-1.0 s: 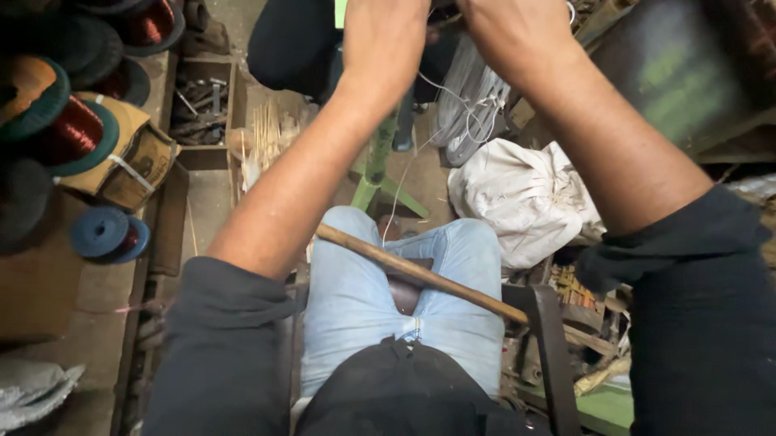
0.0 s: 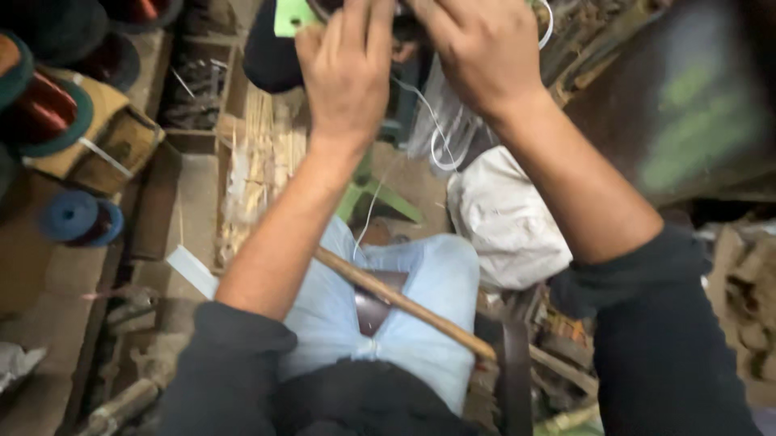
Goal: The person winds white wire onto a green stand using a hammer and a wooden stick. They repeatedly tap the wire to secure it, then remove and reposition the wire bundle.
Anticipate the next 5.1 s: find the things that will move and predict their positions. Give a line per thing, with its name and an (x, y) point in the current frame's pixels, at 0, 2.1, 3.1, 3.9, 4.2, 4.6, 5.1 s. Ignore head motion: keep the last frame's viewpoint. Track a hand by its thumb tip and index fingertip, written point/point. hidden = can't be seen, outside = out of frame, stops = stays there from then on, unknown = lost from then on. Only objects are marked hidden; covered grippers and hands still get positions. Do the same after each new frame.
right hand: (438, 23)/outside (445, 282)/(445, 276) (403, 318)/(403, 300) (367, 341)/(368, 334) (380, 344)/(379, 339) (375, 353)/(374, 344) (383, 342)/(385, 334)

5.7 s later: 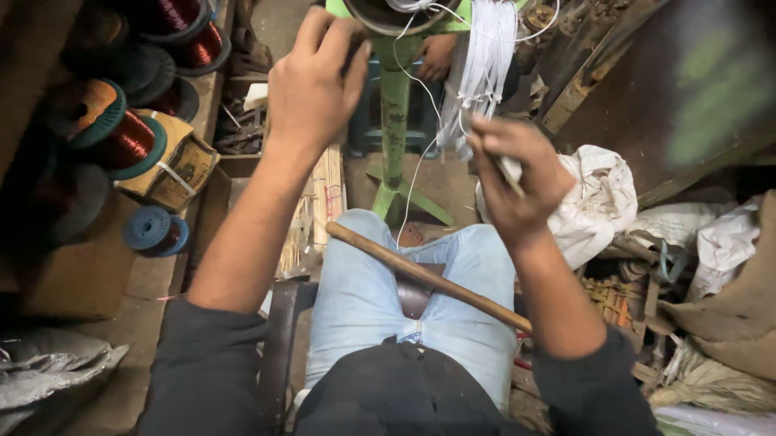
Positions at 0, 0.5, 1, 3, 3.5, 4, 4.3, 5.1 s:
flat white strip tool: hidden (296, 49) (313, 71) (289, 62) hidden hidden hidden hidden
thin bamboo wedge: (503, 172) (485, 42) (454, 28) (413, 51) hidden hidden hidden (409, 31)
left hand: (366, 44)/(354, 29) (380, 44)/outside (391, 43)/(398, 1) outside/(358, 6) (310, 50)/(296, 46) unknown
right hand: (470, 143)/(487, 140) (447, 17)/(463, 18) (422, 8)/(436, 8) (402, 23)/(404, 13) (427, 94)/(434, 69) (465, 285)/(464, 276) (438, 287)/(443, 259) (446, 206)/(453, 191)

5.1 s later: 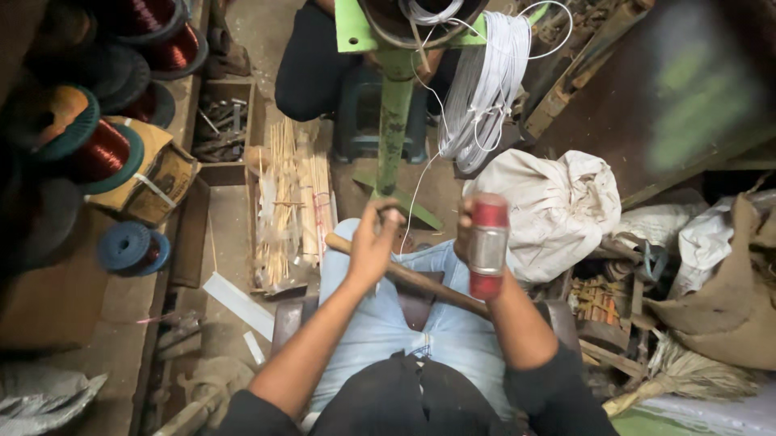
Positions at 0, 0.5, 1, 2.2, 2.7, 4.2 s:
red-tipped metal hammer: (485, 242) (472, 224) (488, 191) (466, 171) (492, 197) (479, 183)
left hand: (393, 212)/(393, 200) (404, 234)/(401, 220) stops
right hand: (455, 218)/(460, 202) (430, 184)/(440, 180) (442, 178)/(444, 174) (438, 155)/(440, 158) (449, 125)/(444, 130) (445, 132)/(438, 134)

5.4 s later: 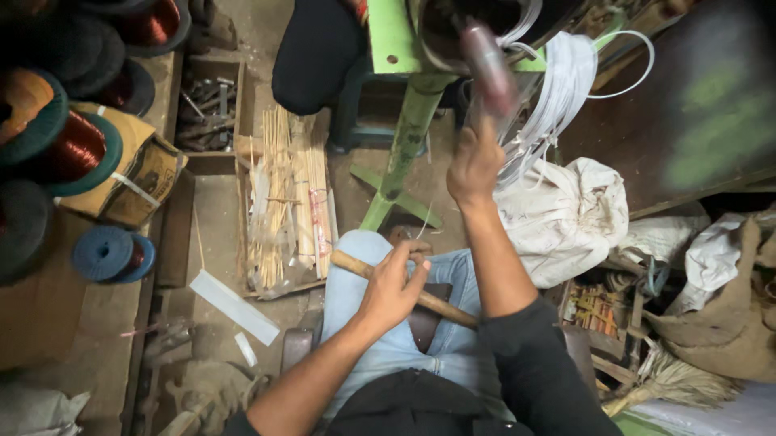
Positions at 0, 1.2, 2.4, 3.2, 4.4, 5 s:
red-tipped metal hammer: (487, 82) (522, 54) (472, 59) (377, 360) (555, 285) (521, 341)
flat white strip tool: hidden hidden hidden hidden (420, 357) (378, 363)
left hand: (426, 266)/(424, 248) (427, 267)/(424, 250) (411, 258)/(408, 242) (308, 251)/(299, 239) (415, 357)/(407, 316) (256, 295)/(255, 287)
right hand: (473, 143)/(472, 139) (483, 130)/(474, 137) (457, 139)/(467, 130) (422, 360)/(427, 345) (567, 330)/(575, 335) (549, 373)/(553, 369)

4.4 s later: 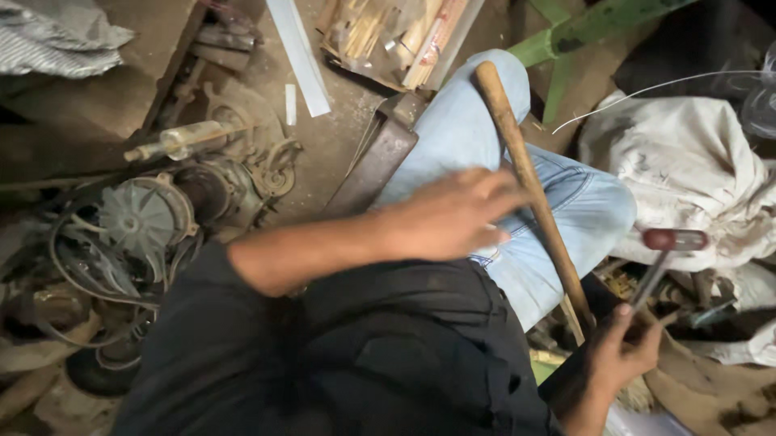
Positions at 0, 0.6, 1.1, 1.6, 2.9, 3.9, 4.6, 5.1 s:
long wooden stick: (536, 200) (536, 200) (536, 200) (536, 200) (585, 265) outside outside outside
red-tipped metal hammer: (657, 266) (569, 283) (517, 305) (521, 305) (495, 294) stops
flat white strip tool: (491, 239) (444, 213) stops
left hand: (496, 238)/(519, 195) (344, 54)/(348, 44) (406, 34)/(400, 14) unknown
right hand: (626, 308)/(625, 315) (572, 324)/(574, 323) (514, 350)/(517, 341) (517, 339)/(519, 344) (503, 340)/(511, 330) outside outside unknown

